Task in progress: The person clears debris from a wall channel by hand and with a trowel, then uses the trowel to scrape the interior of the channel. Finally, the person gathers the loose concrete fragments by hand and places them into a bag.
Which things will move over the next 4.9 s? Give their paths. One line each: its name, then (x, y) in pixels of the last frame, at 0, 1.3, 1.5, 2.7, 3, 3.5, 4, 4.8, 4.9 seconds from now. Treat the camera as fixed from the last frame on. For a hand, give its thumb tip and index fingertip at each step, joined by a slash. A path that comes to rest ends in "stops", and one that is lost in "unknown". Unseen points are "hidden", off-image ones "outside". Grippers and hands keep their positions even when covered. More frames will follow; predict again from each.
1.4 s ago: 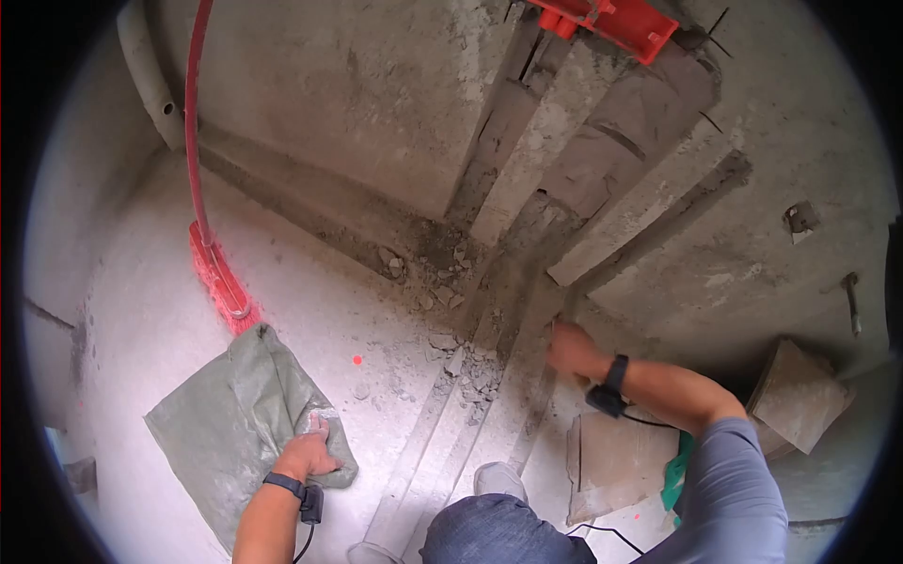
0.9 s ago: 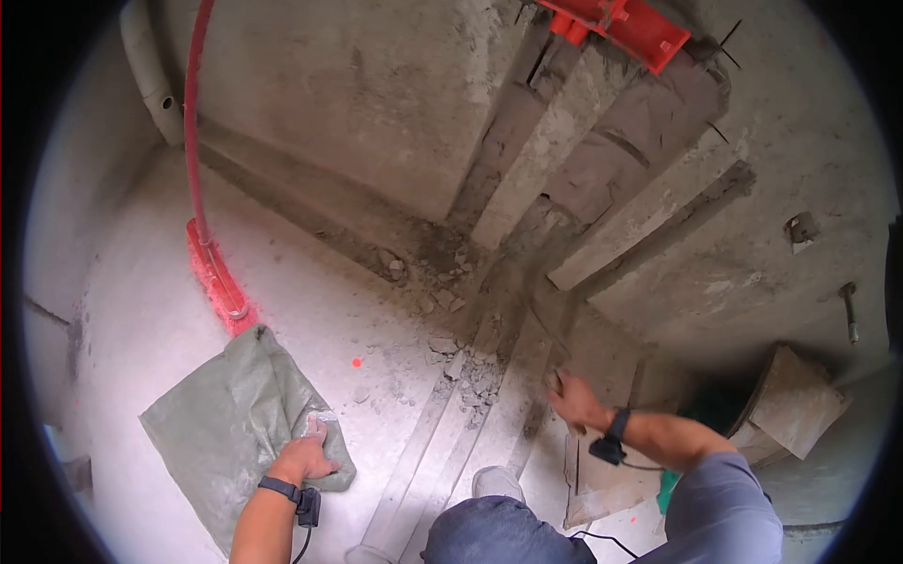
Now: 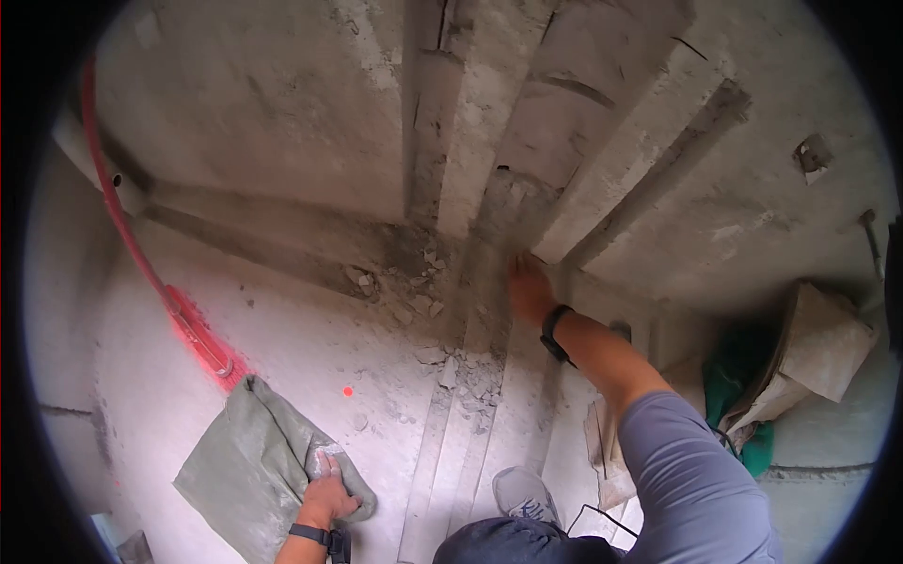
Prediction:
left hand: (360, 500)/(324, 457) (369, 503)/(326, 459) (370, 502)/(327, 460) (369, 500)/(327, 462) (370, 499)/(328, 459) (370, 499)/(329, 461) (373, 498)/(329, 462) (365, 494)/(337, 469) (367, 496)/(341, 477)
right hand: (516, 287)/(514, 259) (508, 285)/(509, 275) (506, 304)/(506, 286) (473, 256)/(473, 235) (474, 269)/(470, 253) (476, 269)/(474, 255) (464, 316)/(460, 297) (467, 302)/(462, 280) (464, 299)/(461, 279)

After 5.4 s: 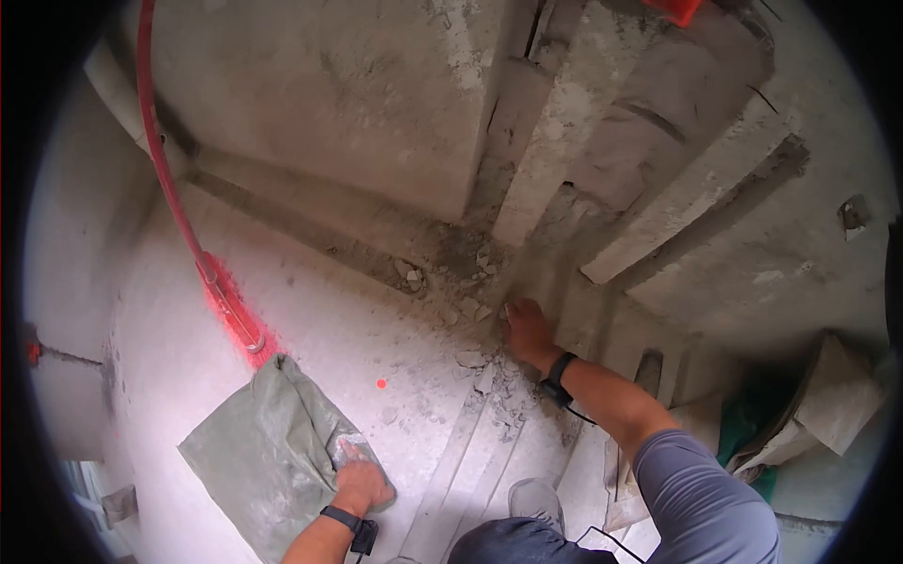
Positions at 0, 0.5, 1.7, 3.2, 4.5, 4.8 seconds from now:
metal trowel: (648, 378) (648, 378) (648, 378) (647, 401) (481, 258) (438, 328)
pile of loose concrete fragments: (483, 345) (469, 364) (468, 348) (460, 355) stops
left hand: (388, 489)/(361, 468) (390, 489)/(361, 469) (381, 485)/(367, 474) (383, 489)/(348, 450) stops
right hand: (507, 323)/(509, 307) (478, 391)/(479, 379) (479, 281)/(498, 256) (629, 429)/(638, 428) (512, 295)/(519, 289) (487, 358)/(498, 353)

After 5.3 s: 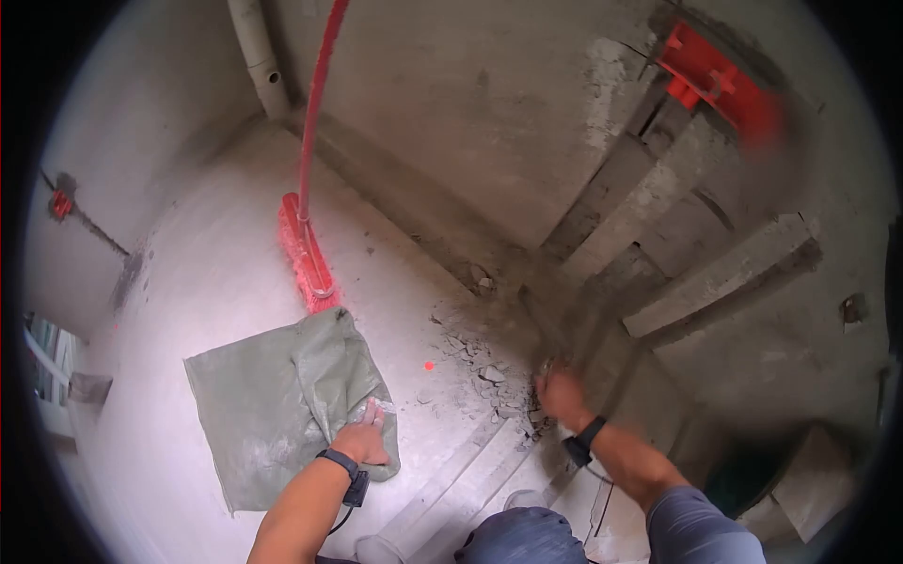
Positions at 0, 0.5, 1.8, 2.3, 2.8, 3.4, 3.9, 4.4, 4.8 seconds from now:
metal trowel: (538, 329) (447, 382) (495, 318) (501, 294) (428, 358) (602, 418) (634, 449) stops
pile of loose concrete fragments: (494, 374) (455, 408) (454, 412) (454, 412) (427, 399) (454, 409) stops
left hand: (386, 461)/(376, 410) (384, 460)/(376, 412) (382, 455)/(380, 413) (382, 457)/(377, 412) (380, 450)/(378, 412) (340, 446)/(331, 409) (356, 460)/(351, 430) (384, 464)/(382, 437) (406, 466)/(402, 448)
right hand: (538, 377)/(550, 371) (466, 435)/(481, 429) (525, 354)/(536, 352) (526, 332)/(528, 326) (446, 413)/(455, 405) (570, 454)/(581, 451) (609, 472)/(612, 478) (543, 445)/(578, 417) (520, 424)/(542, 414)

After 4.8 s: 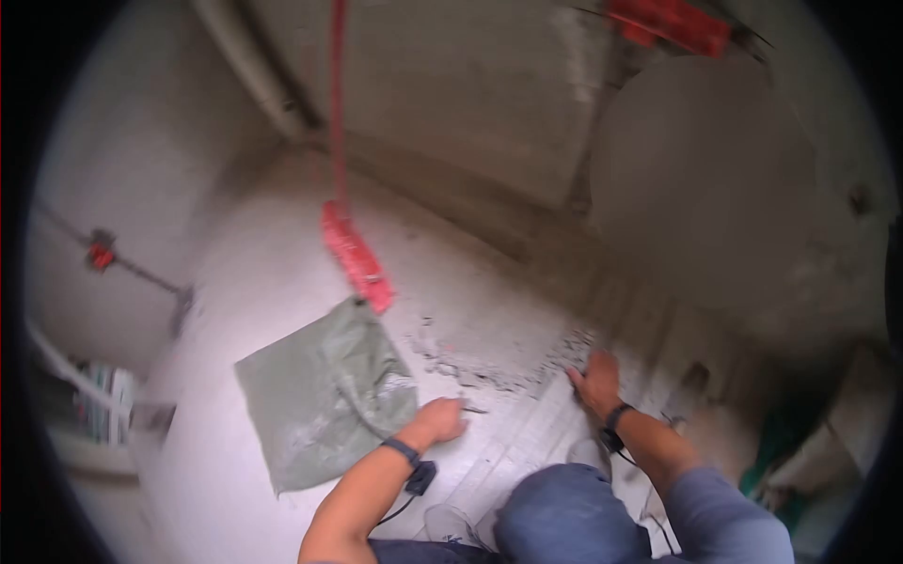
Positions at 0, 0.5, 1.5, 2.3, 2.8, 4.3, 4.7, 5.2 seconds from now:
pile of loose concrete fragments: (508, 369) (519, 372) (509, 354) (498, 353) (484, 349) stops
left hand: (467, 423)/(461, 408) (497, 395)/(494, 380) (563, 381)/(536, 400) (557, 380)/(540, 383) (540, 369)/(539, 384) (558, 394)/(551, 373) (540, 390)/(543, 386) (546, 396)/(529, 396)
right hand: (569, 370)/(590, 358) (571, 368)/(586, 360) (569, 310)/(586, 294) (559, 341)/(572, 321) (540, 371)/(544, 359) (577, 389)/(582, 364) (570, 397)/(568, 386) (556, 328)/(567, 313)

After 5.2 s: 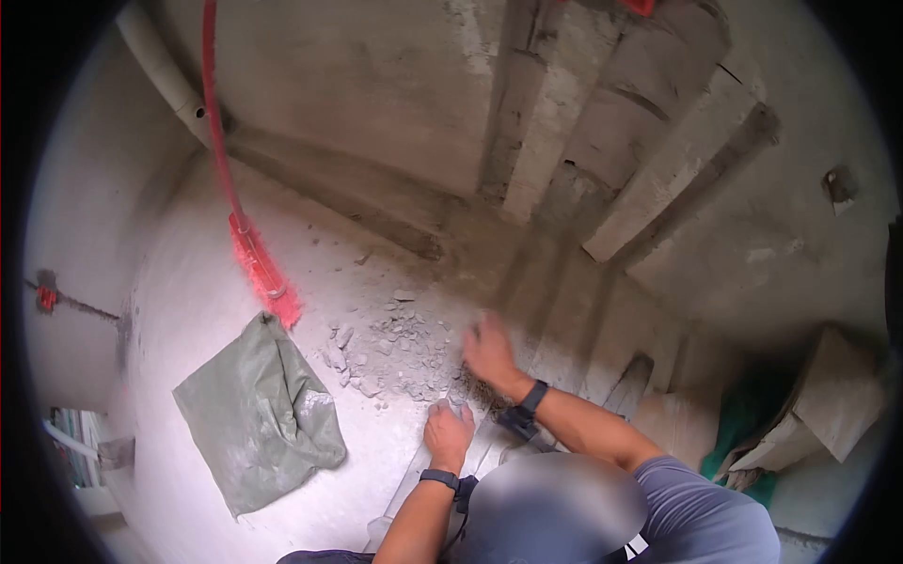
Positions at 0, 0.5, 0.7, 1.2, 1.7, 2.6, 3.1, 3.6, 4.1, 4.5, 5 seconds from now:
metal trowel: (628, 389) (628, 389) (628, 389) (628, 389) (628, 389) (637, 375) stops
pile of loose concrete fragments: (398, 352) (402, 357) (400, 358) (400, 353) (404, 351) (384, 341) stops
left hand: (465, 406)/(448, 406) (495, 417)/(458, 394) (485, 424)/(459, 399) (454, 431)/(446, 422) (454, 420)/(455, 409) (516, 408)/(514, 378) (567, 359)/(558, 329) (520, 399)/(531, 374) (551, 311)/(556, 293) (556, 304)/(561, 282) (534, 344)/(540, 324)
right hand: (466, 334)/(479, 315) (496, 401)/(513, 369) (492, 420)/(504, 389) (486, 415)/(486, 405) (490, 387)/(498, 354) (633, 408)/(641, 410) stops

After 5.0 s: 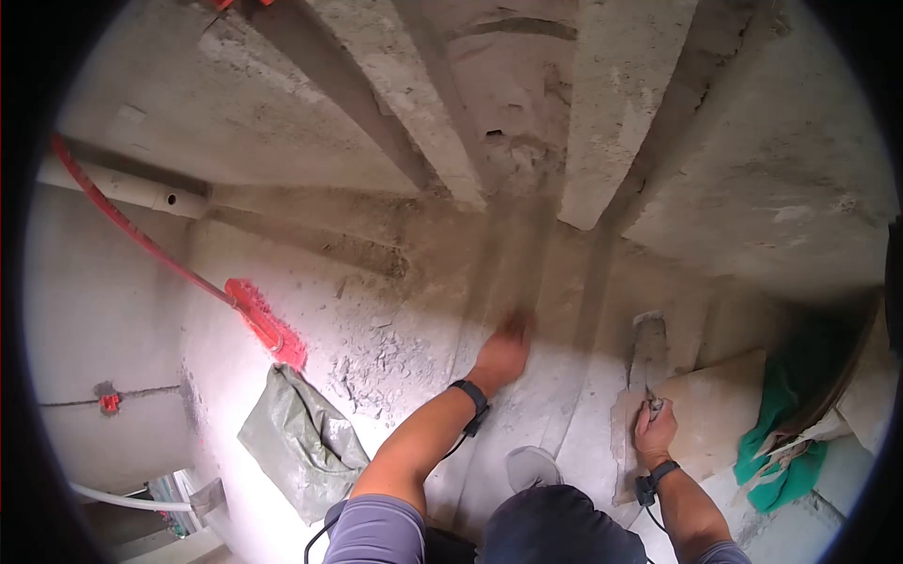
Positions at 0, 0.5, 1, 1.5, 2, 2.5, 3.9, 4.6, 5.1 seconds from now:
left hand: (519, 347)/(525, 321) (492, 406)/(506, 385) (477, 388)/(466, 355) (473, 353)/(474, 327) (464, 377)/(470, 350) (460, 397)/(462, 374) (442, 439)/(451, 419) (372, 388)/(373, 366) (440, 451)/(450, 430)

